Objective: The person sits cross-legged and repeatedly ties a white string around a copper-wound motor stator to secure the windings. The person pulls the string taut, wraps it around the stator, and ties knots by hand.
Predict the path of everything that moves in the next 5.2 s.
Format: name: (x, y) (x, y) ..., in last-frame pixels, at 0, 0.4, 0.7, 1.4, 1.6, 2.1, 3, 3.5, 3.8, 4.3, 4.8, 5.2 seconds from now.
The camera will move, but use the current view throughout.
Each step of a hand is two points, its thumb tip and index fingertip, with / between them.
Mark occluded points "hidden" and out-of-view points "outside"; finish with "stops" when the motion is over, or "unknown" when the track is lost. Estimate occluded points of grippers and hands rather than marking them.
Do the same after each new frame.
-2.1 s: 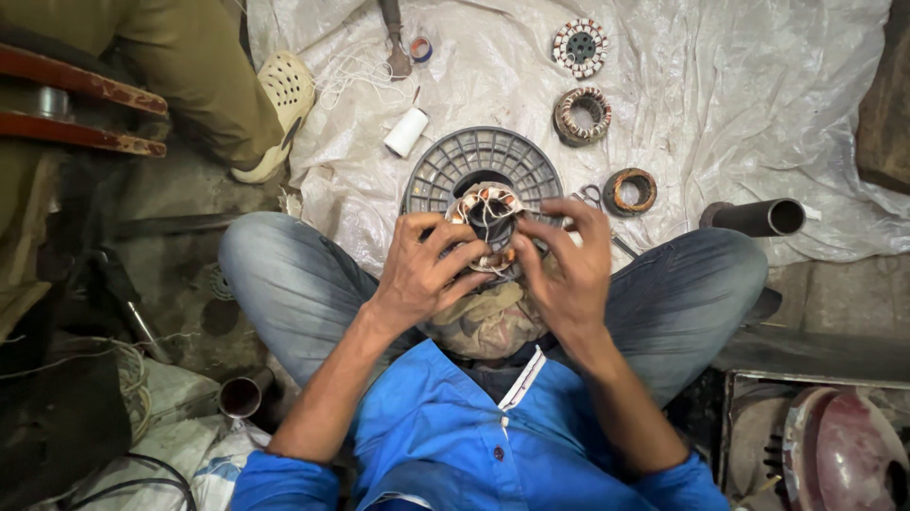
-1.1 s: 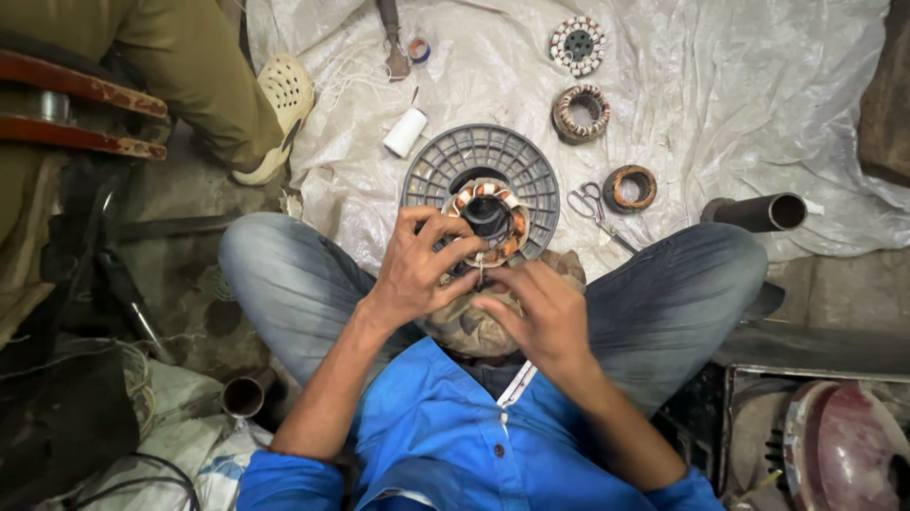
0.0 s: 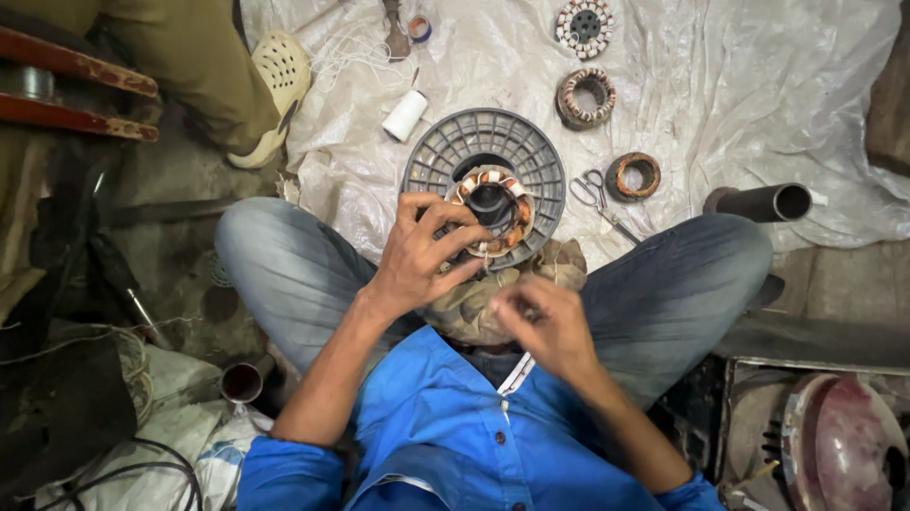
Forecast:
white string: (492, 288) (483, 276) (480, 266) (475, 281) (479, 295) (479, 309) (482, 321) (467, 260) (398, 260) (352, 275) (322, 261) (352, 245)
left hand: (478, 265)/(482, 236) (476, 264)/(481, 235) (467, 266)/(481, 237) (468, 265)/(477, 238) (472, 266)/(478, 238) (484, 276)/(487, 247) (447, 334)/(451, 321) (450, 358)/(436, 315) (195, 235)/(237, 247) (416, 310)/(431, 312) (467, 321)/(462, 282) (118, 241)/(100, 233)
right hand: (495, 309)/(502, 304) (477, 291)/(483, 286) (475, 281)/(482, 266) (478, 313)/(477, 304) (475, 332)/(473, 319) (479, 362)/(477, 350) (519, 328)/(523, 313) (499, 338)/(503, 323) (566, 279)/(571, 264) (497, 304)/(498, 288) (496, 314)/(498, 298) (588, 243)/(590, 234)

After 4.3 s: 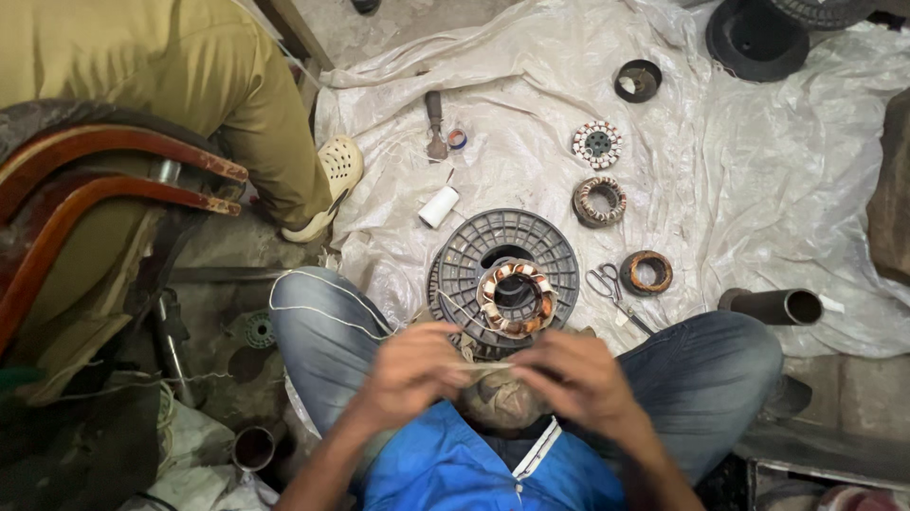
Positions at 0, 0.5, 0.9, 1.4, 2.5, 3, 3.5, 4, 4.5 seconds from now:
white string: (391, 338) (368, 323) (398, 311) (354, 313) (344, 312) (361, 306) stops
left hand: (444, 374)/(457, 377) (489, 389)/(487, 352) (222, 292)/(208, 284) (476, 377)/(477, 369) (484, 365)/(484, 326) (493, 353)/(494, 343) (509, 372)/(507, 362) (497, 350)/(494, 340) (489, 339)/(487, 328)
right hand: (517, 376)/(518, 361) (515, 384)/(518, 369) (599, 326)/(602, 319) (542, 375)/(541, 359) (527, 379)/(526, 363) (552, 359)/(550, 351) (538, 369)/(538, 359) (549, 356)/(541, 339) (542, 354)/(545, 342)

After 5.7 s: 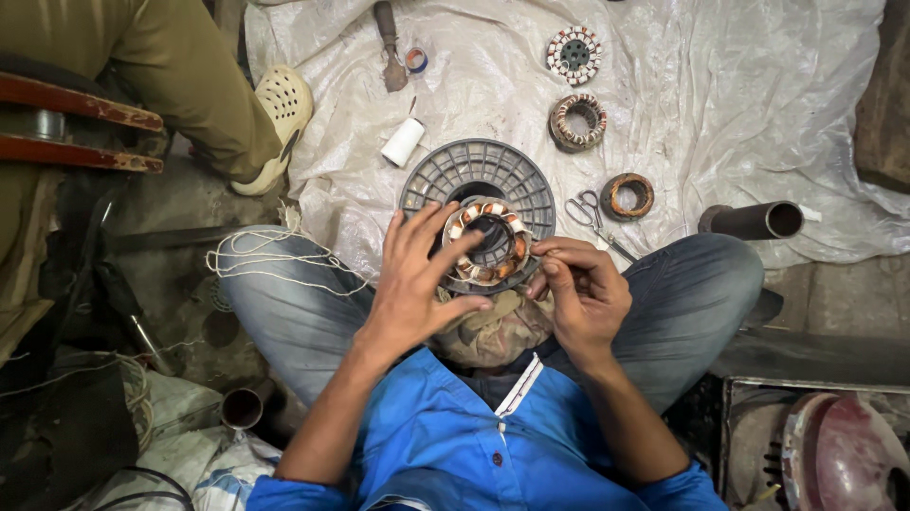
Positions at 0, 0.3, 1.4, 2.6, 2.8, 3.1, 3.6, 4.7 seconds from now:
white string: (296, 263) (294, 261) (293, 256) (340, 274) (349, 293) (392, 302) (457, 301) (470, 283)
left hand: (485, 301)/(468, 236) (480, 296)/(471, 261) (480, 295)/(470, 264) (490, 337)/(492, 321) (495, 418)/(500, 400) (450, 345)/(477, 339) (461, 325)/(477, 333) (461, 317)/(476, 319)
right hand: (552, 260)/(555, 255) (541, 265)/(545, 257) (534, 260)/(539, 257) (457, 404)/(444, 384) (464, 383)/(455, 357) (562, 346)/(542, 324) (533, 287)/(552, 251) (600, 268)/(609, 265)

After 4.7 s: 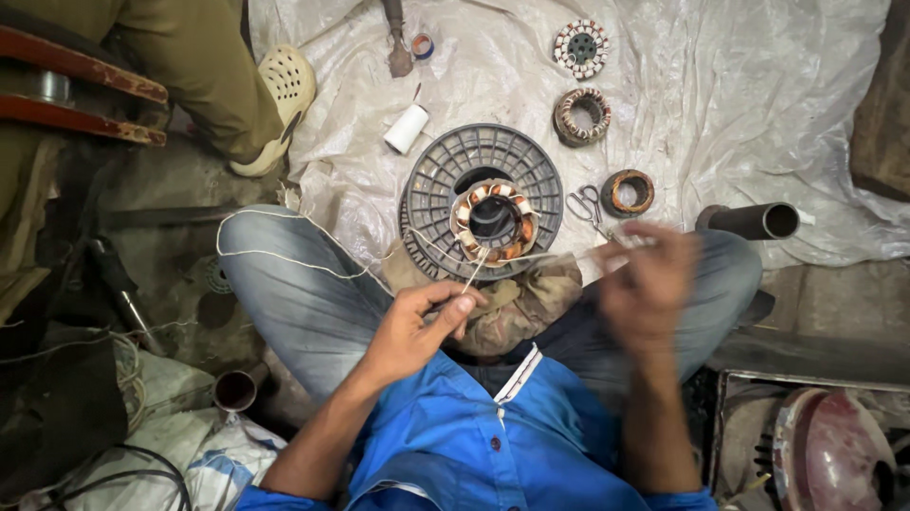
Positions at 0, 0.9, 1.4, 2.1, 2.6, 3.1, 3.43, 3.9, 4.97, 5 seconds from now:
white string: (476, 270) (542, 257) (528, 257) (547, 252) (481, 274) (516, 258) (517, 232) (509, 213) (654, 251) (656, 251)
left hand: (467, 302)/(481, 305) (458, 296)/(471, 297) (461, 300)/(475, 303) (456, 302)/(468, 302) (475, 305)/(489, 306) (478, 211)/(495, 178) (477, 267)/(475, 236) (483, 265)/(477, 237) (488, 275)/(487, 243) (489, 275)/(487, 243)
right hand: (605, 260)/(614, 257) (798, 220)/(840, 225) (627, 251)/(633, 255) (698, 227)/(700, 236) (489, 303)/(485, 284) (497, 283)/(504, 277) (501, 254)/(507, 248) (498, 238)/(511, 227) (764, 244)/(769, 252) (788, 242)/(799, 249)

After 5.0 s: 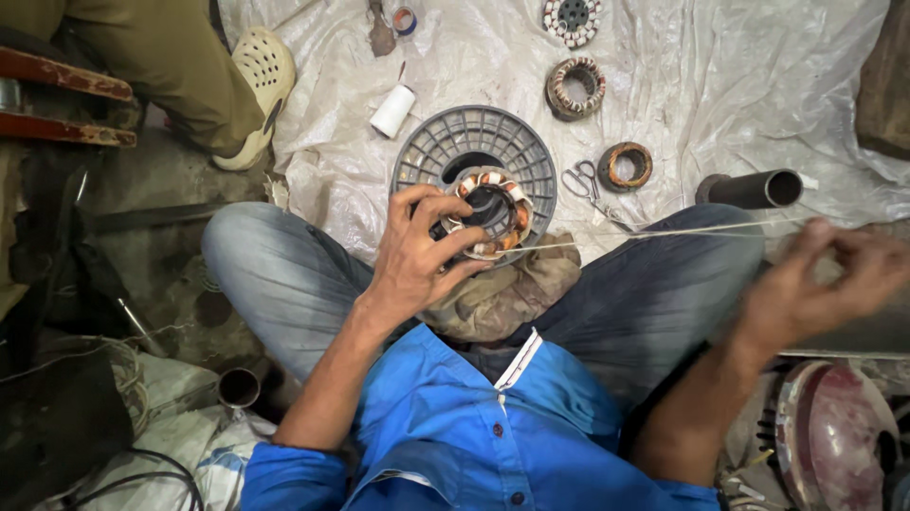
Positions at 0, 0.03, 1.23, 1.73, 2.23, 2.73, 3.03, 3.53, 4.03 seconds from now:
white string: (654, 234) (656, 234) (472, 275) (537, 316) (459, 279) (442, 299) (432, 273) (474, 336) (450, 257)
left hand: (482, 268)/(479, 236) (483, 268)/(480, 236) (466, 263)/(477, 236) (468, 329)/(465, 314) (440, 338)/(442, 328) (418, 355)/(422, 342) (372, 297)/(367, 283) (434, 352)/(440, 329) (398, 301)/(376, 269)
right hand: (769, 224)/(774, 232) (795, 221)/(806, 228) (453, 330)/(459, 321) (658, 319)/(644, 313) (529, 315)/(537, 305) (626, 225)/(638, 228) (535, 304)/(547, 295) (499, 333)/(509, 318) (518, 315)/(525, 300)

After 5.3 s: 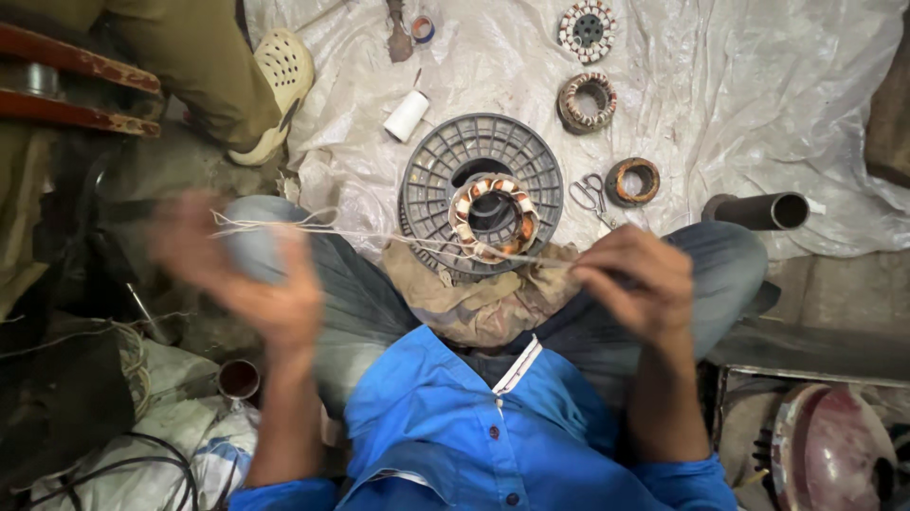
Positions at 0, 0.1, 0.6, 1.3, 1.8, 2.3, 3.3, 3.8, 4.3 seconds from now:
copper-wound motor stator: (493, 217) (493, 217) (493, 217) (493, 217) (493, 217) (493, 217) (493, 217) (501, 223) (502, 233)
white string: (398, 238) (383, 241) (387, 227) (378, 266) (341, 241) (349, 238) (338, 236) stops
left hand: (280, 223)/(215, 195) (442, 292)/(416, 251) (224, 196)/(174, 179) (353, 305)/(353, 305) (445, 301)/(445, 279) (498, 284)/(499, 268) (485, 276)/(483, 266) (483, 273)/(479, 230) (477, 279)/(479, 245)
right hand: (571, 267)/(579, 255) (529, 298)/(535, 282) (586, 259)/(591, 246) (574, 243)/(577, 228) (573, 265)/(577, 257) (546, 293)/(547, 287) (557, 275)/(568, 268) (554, 249)/(568, 249) (523, 281)/(545, 264)

